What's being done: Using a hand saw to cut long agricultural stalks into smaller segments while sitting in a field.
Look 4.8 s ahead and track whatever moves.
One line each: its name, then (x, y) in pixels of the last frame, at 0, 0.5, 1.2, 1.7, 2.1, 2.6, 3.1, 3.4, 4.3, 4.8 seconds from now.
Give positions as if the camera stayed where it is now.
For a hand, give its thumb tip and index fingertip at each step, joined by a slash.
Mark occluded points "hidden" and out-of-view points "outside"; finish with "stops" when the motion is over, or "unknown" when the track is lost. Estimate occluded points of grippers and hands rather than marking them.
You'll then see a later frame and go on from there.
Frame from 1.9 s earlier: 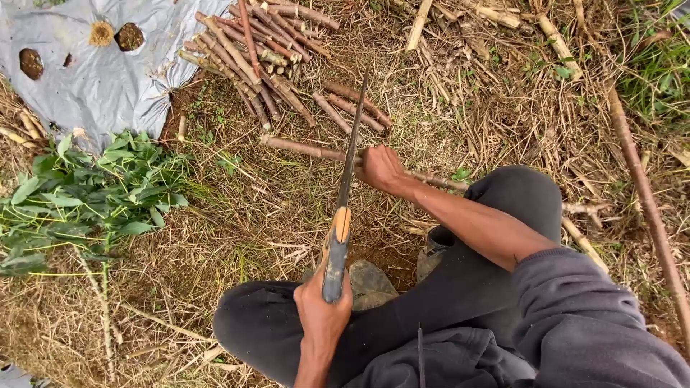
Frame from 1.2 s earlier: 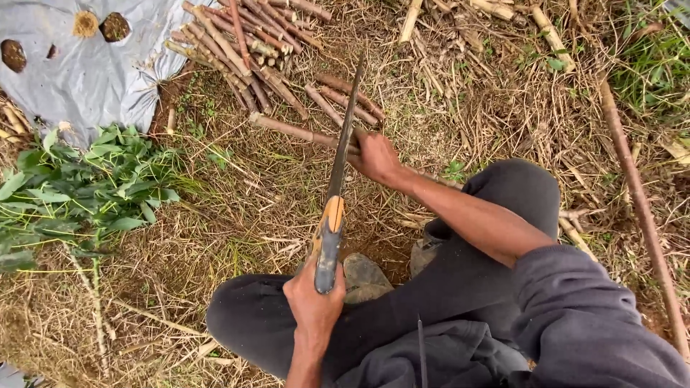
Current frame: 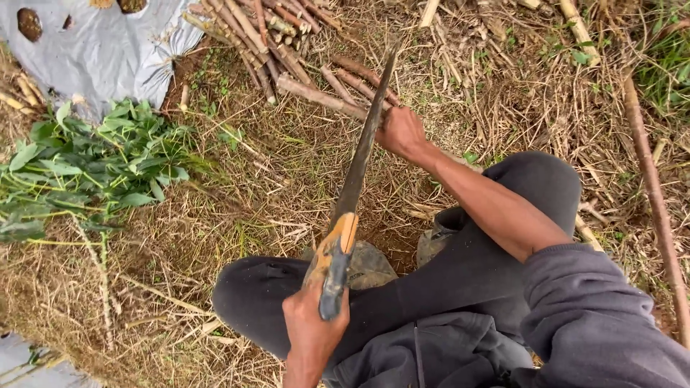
hand saw with orange and black handle: (345, 210) (349, 180) (343, 216) (351, 172) (358, 172) (360, 176) (359, 173) (354, 201) (363, 173) (362, 196)
long knobby stalk with forked end: (442, 153) (430, 162) (439, 157) (437, 166) (437, 154) (445, 156) (438, 152) (442, 145) (444, 150) (450, 144)
left hand: (341, 289)/(331, 280) (347, 253)/(334, 243) (338, 296)/(329, 281) (353, 242)/(334, 231) (361, 242)/(345, 233) (364, 247)/(348, 232) (360, 242)/(344, 237) (352, 279)/(341, 261) (367, 242)/(349, 236) (362, 275)/(353, 274)
right hand: (386, 125)/(389, 132) (375, 135)/(372, 133) (376, 127)/(383, 140) (373, 141)/(374, 135) (380, 139)/(383, 146) (383, 139)/(385, 143) (378, 137)/(382, 138) (382, 124)/(388, 136) (389, 140)/(386, 143) (393, 130)/(392, 135)

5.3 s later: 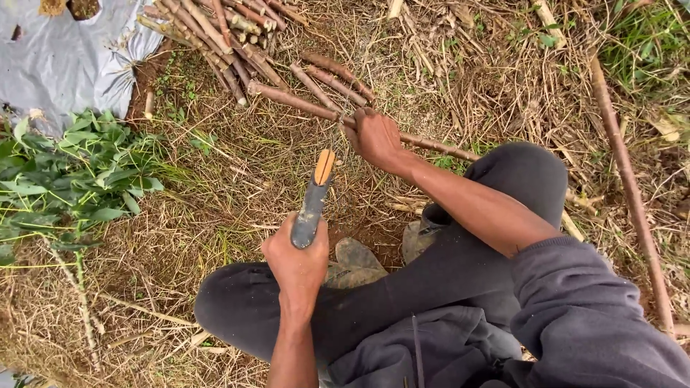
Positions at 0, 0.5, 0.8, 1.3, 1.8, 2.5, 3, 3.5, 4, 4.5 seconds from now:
hand saw with orange and black handle: (326, 162) (345, 162) (338, 190) (349, 187) (353, 184) (320, 176) (327, 193) (335, 201) (338, 171) (335, 176)
long knobby stalk with forked end: (423, 142) (421, 142) (429, 139) (438, 147) (440, 152) (444, 146) (434, 136) (436, 139) (426, 148) (435, 152)
left hand: (318, 216)/(314, 227) (358, 235)/(343, 225) (339, 269)/(328, 265) (360, 265)/(351, 256) (378, 268)/(364, 250) (330, 246)/(315, 263) (327, 259)/(321, 269) (335, 280)/(326, 278) (342, 240)/(329, 238) (334, 244)/(323, 240)
right hand: (349, 129)/(360, 129) (365, 127)/(364, 134) (368, 118)/(374, 127) (343, 124)/(355, 115) (338, 133)/(343, 87) (355, 132)/(369, 132) (366, 115)/(367, 118) (378, 112)/(368, 103) (356, 133)/(353, 136) (361, 126)/(364, 127)

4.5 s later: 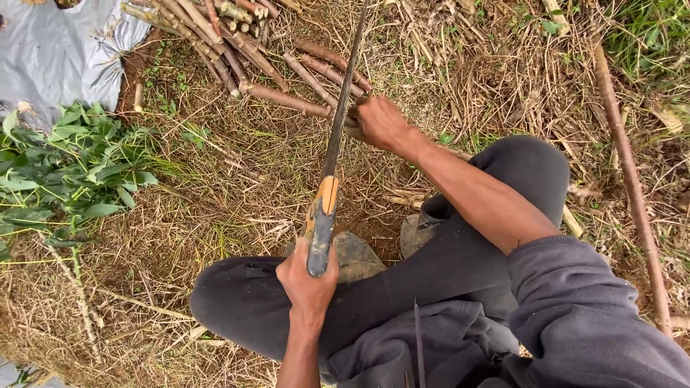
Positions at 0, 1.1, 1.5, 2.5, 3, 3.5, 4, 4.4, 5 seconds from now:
hand saw with orange and black handle: (330, 172) (338, 182) (317, 165) (68, 195) (60, 200) (44, 240) (63, 197) (96, 170) (101, 207)
long knobby stalk with forked end: (431, 147) (434, 140) (438, 158) (377, 195) (377, 195) (377, 195) (377, 195) (377, 195) (419, 170)
short brown stalk segment: hidden hidden (207, 171) (207, 171) (207, 171) (263, 140) (289, 119) (320, 89) (322, 78)
left hand: (330, 242)/(319, 238) (331, 262)/(322, 259) (331, 226)/(317, 220) (105, 231)/(104, 235) (90, 215)/(89, 226) (71, 252)/(79, 265) (101, 203)/(98, 212) (174, 193)/(172, 207) (193, 228)/(185, 238)
right hand: (356, 121)/(359, 122) (370, 103)/(373, 116) (343, 148)/(341, 149) (120, 387)/(142, 369) (157, 130)/(148, 103) (280, 137)/(279, 127) (311, 133)/(314, 126) (345, 106)/(322, 78) (410, 169)/(403, 162)

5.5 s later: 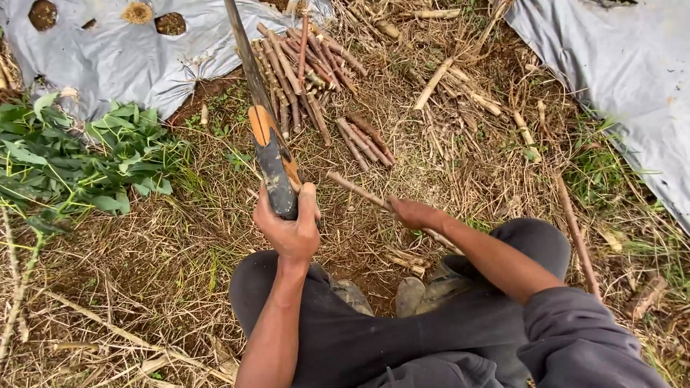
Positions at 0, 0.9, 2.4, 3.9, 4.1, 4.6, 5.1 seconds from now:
hand saw with orange and black handle: (262, 113) (365, 176) (377, 200) (369, 197) (370, 202) (372, 195) (367, 219)
long knobby stalk with forked end: (431, 233) (477, 151) (463, 152) (459, 169) (460, 179) (447, 176) (442, 179)
left hand: (309, 185)/(305, 185) (368, 237)/(360, 239) (388, 248)/(382, 263) (380, 244)/(377, 260) (380, 248)/(379, 262) (379, 246)/(377, 250) (374, 272)/(372, 283)
right hand: (391, 215)/(388, 207) (400, 137)/(412, 146) (385, 141)/(400, 151) (392, 161)/(402, 173) (395, 168)/(403, 176) (394, 170)/(402, 182) (386, 170)/(397, 178)

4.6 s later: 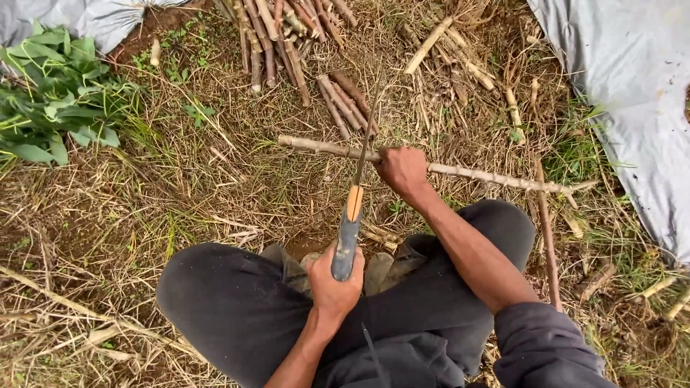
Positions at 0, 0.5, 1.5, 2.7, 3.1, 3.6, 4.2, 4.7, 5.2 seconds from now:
hand saw with orange and black handle: (356, 192) (348, 219) (346, 213) (346, 195) (345, 194) (357, 211) (344, 232) (346, 229) (345, 189)
long knobby stalk with forked end: (440, 168) (433, 174) (428, 174) (430, 180) (423, 187) (439, 172) (427, 195) (431, 185) (422, 188)
left hand: (358, 251)/(355, 255) (350, 281)/(347, 293) (348, 278)/(342, 289) (346, 257)/(343, 260) (348, 254)/(339, 278) (351, 280)/(350, 281) (339, 299)/(335, 308) (342, 295)/(339, 300) (346, 254)/(345, 272)
right hand: (381, 149)/(388, 164) (373, 150)/(384, 159) (370, 147)/(382, 165) (366, 155)/(380, 171) (365, 174)/(371, 179) (390, 136)/(397, 150) (376, 158)/(380, 168) (379, 147)/(384, 160) (363, 183)/(367, 192)

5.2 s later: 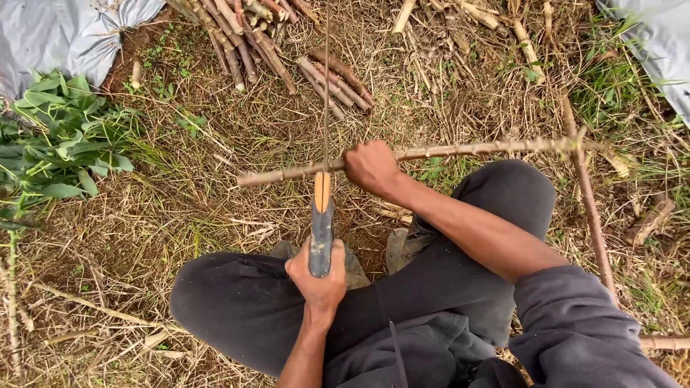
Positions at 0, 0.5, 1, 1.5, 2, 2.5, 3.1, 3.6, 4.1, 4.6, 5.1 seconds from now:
hand saw with orange and black handle: (323, 176) (336, 199) (342, 203) (343, 193) (339, 181) (342, 181) (342, 199) (344, 206) (342, 218) (347, 212) (347, 215)
long knobby stalk with forked end: (418, 153) (440, 139) (433, 142) (430, 134) (434, 142) (438, 143) (430, 140) (430, 139) (427, 135) (426, 142) (432, 140)
left hand: (337, 241)/(338, 258) (350, 268)/(348, 275) (356, 270)/(351, 276) (356, 259)/(352, 270) (351, 246)/(348, 252) (353, 247)/(351, 250) (355, 267)/(351, 274) (359, 274)/(353, 279) (352, 288)/(349, 291) (361, 282)/(355, 286) (362, 286)/(359, 281)
right hand: (356, 160)/(362, 169) (362, 124)/(375, 145) (358, 120)/(373, 143) (351, 114)/(372, 132) (358, 120)/(372, 139) (358, 124)/(378, 145) (360, 119)/(373, 140) (360, 117)/(373, 137) (363, 114)/(380, 136) (367, 117)/(379, 137) (365, 119)/(381, 141)

